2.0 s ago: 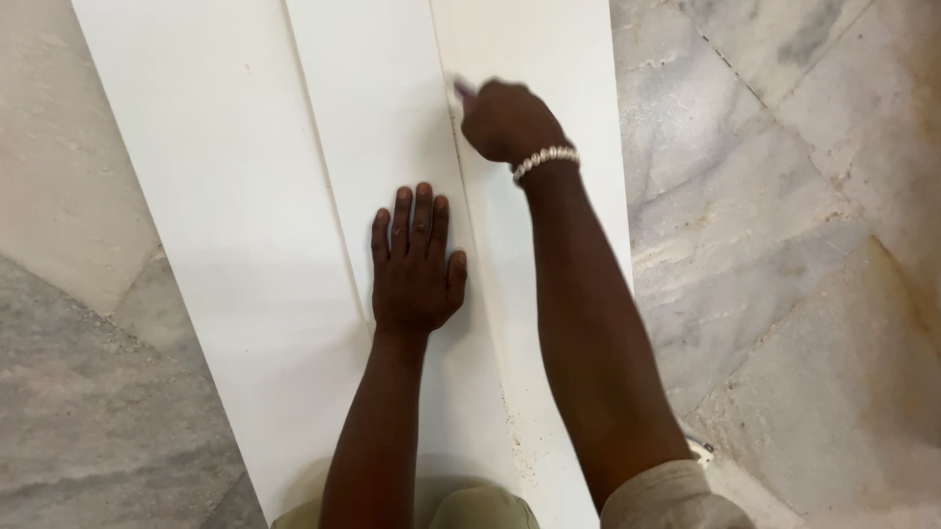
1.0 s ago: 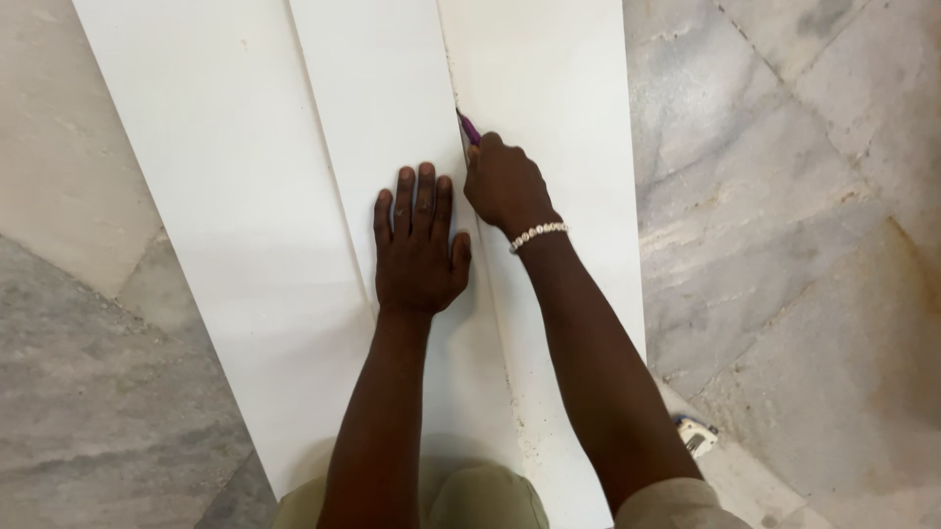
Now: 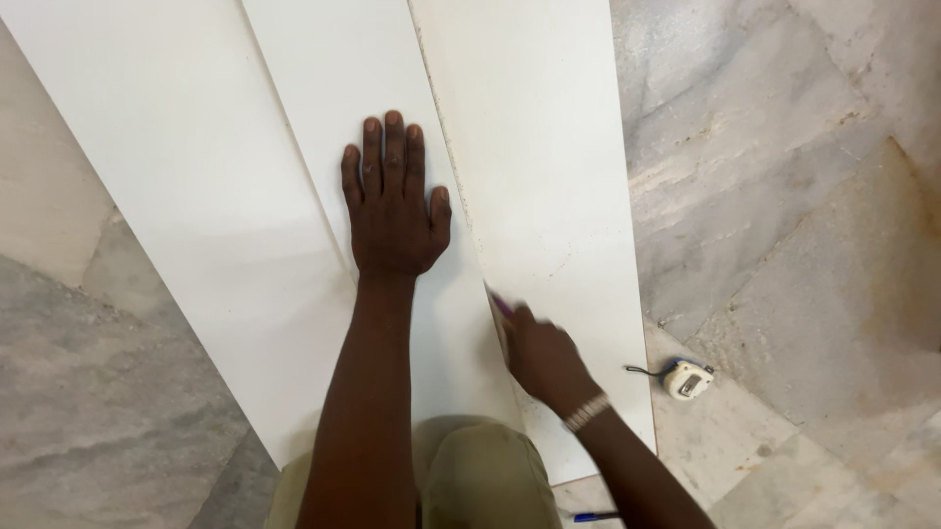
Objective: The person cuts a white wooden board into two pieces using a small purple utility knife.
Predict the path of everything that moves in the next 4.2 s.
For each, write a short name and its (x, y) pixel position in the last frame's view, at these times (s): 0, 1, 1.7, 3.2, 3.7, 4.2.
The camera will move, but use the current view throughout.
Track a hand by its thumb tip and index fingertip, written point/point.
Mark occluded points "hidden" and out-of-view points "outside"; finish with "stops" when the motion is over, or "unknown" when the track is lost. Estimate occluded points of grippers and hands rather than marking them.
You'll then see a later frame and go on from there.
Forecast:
small purple utility knife: (501, 306) (429, 44) (516, 335) outside (461, 160) (442, 111)
right hand: (506, 328)/(519, 315) (437, 60)/(450, 88) (523, 336)/(527, 319) outside (469, 187)/(470, 146) (455, 152)/(455, 118)

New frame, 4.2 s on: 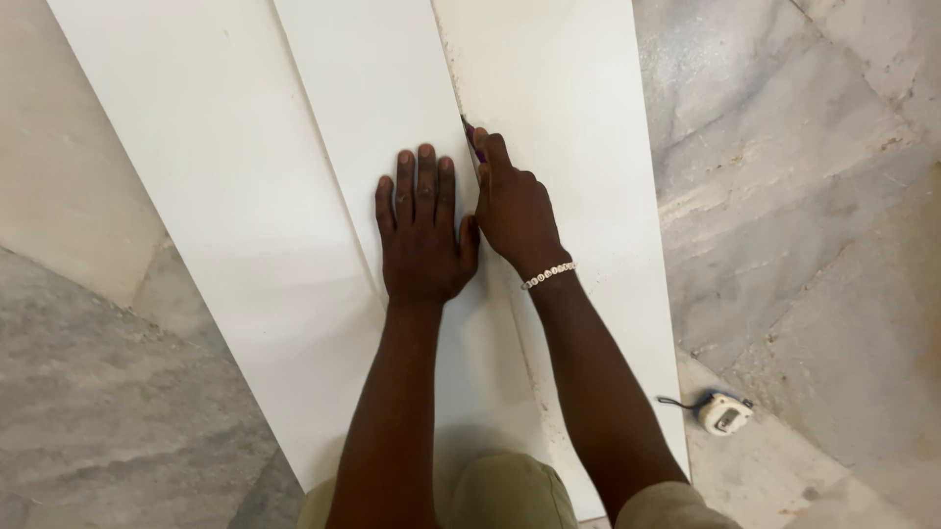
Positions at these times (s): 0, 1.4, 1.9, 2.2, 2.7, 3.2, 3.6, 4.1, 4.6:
small purple utility knife: (473, 138) (514, 300) (518, 295) (542, 380) (541, 389) (525, 303) (526, 331) (568, 336) (531, 71)
left hand: (467, 213)/(443, 158) (503, 343)/(478, 300) (506, 349)/(481, 306) (505, 345)/(481, 301) (505, 351)/(481, 307) (507, 348)/(482, 307) (506, 344)/(482, 301) (505, 352)/(480, 311) (500, 357)/(481, 319)
right hand: (485, 177)/(486, 145) (521, 326)/(519, 286) (529, 324)/(526, 294) (552, 399)/(547, 365) (547, 409)/(543, 374) (529, 325)/(538, 318) (532, 358)/(544, 348) (567, 351)/(575, 343) (528, 92)/(549, 76)

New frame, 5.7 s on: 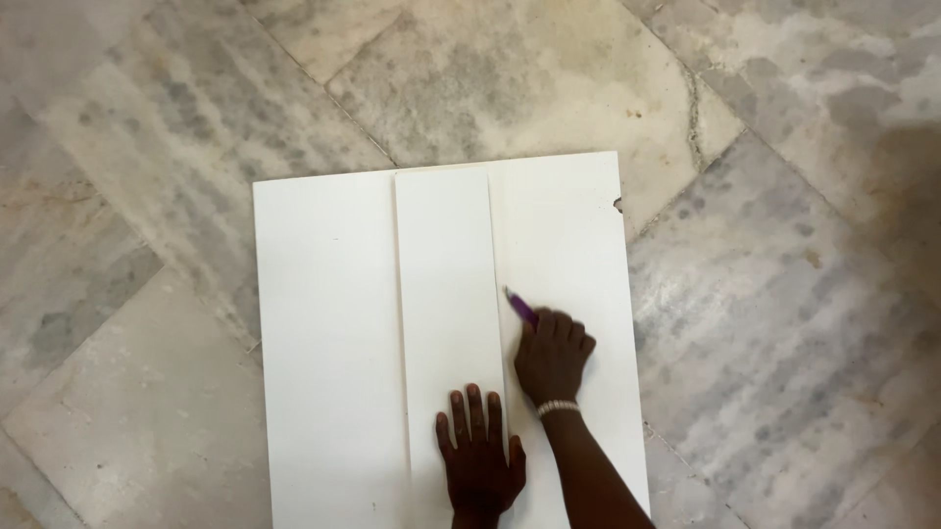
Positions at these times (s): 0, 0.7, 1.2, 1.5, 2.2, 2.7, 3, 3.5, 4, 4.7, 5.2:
small purple utility knife: (523, 310) (522, 302) (563, 451) outside outside outside outside outside outside outside outside
left hand: (512, 435)/(488, 391) (511, 428)/(490, 389) (508, 426)/(488, 387) (490, 430)/(462, 394) outside outside stops
right hand: (530, 332)/(541, 319) (528, 319)/(538, 307) (560, 469)/(570, 471) outside outside outside outside outside outside outside outside

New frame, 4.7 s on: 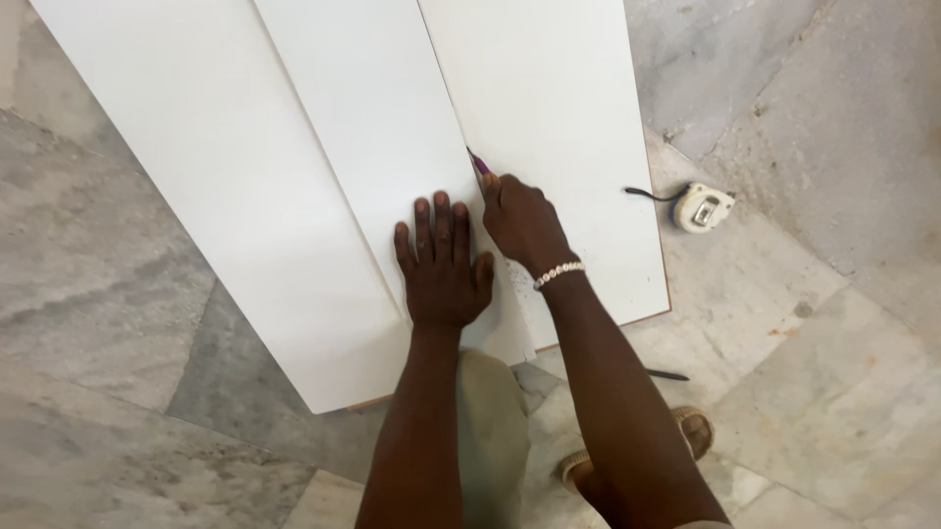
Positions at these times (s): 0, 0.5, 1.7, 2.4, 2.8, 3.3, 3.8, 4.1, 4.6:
small purple utility knife: (481, 166) (460, 114) (535, 161) (471, 120) (470, 123) (476, 141) (474, 142) (487, 171) (504, 142)
left hand: (484, 251)/(456, 205) (485, 250)/(456, 203) (482, 216)/(458, 169) (473, 194)/(447, 145) (481, 199)/(452, 144) (483, 196)/(456, 147) (484, 195)/(455, 144) (482, 203)/(452, 156) (487, 178)/(459, 134)
right hand: (488, 175)/(494, 207) (468, 119)/(476, 156) (535, 178)/(521, 201) (473, 142)/(488, 144) (470, 142)/(485, 148) (477, 156)/(488, 167) (469, 160)/(485, 167) (483, 187)/(500, 193) (503, 163)/(518, 166)

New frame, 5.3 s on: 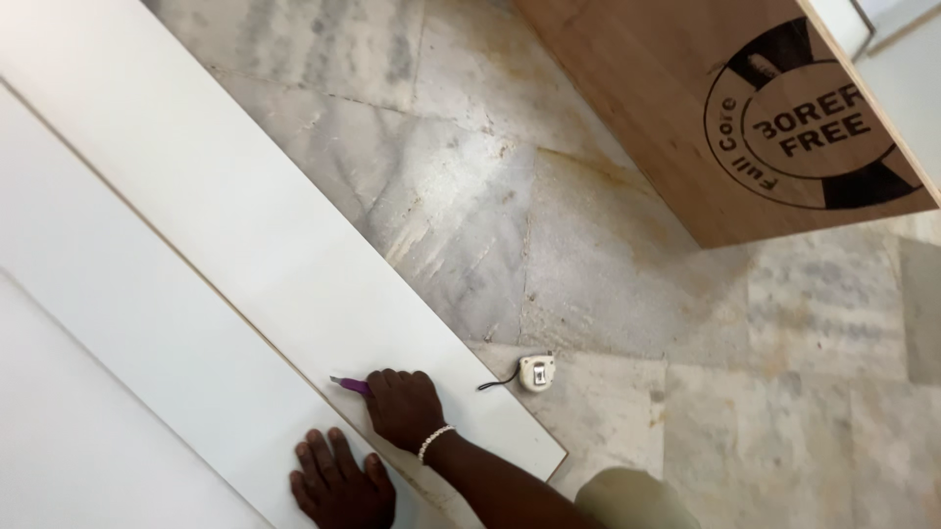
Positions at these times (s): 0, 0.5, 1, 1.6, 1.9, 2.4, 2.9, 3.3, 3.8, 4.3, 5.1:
small purple utility knife: (354, 385) (406, 420) (399, 418) (395, 432) (351, 395) (328, 402) (353, 425) (338, 405) (351, 427) (335, 399) (371, 434)
left hand: (365, 451)/(331, 433) (371, 466)/(335, 440) (373, 468)/(331, 436) (376, 471)/(333, 440) (366, 467)/(325, 438) (366, 469)/(325, 439) (367, 469)/(326, 439) (365, 469)/(325, 440) (368, 471)/(327, 443) (366, 473)/(324, 443) (375, 469)/(333, 438)
right hand: (367, 395)/(376, 392) (414, 431)/(420, 428) (408, 430)/(418, 426) (403, 441)/(410, 436) (358, 405)/(372, 407) (335, 417)/(350, 409) (359, 438)/(375, 434) (346, 416)/(361, 414) (363, 442)/(373, 431) (342, 419)/(356, 415) (383, 449)/(393, 440)

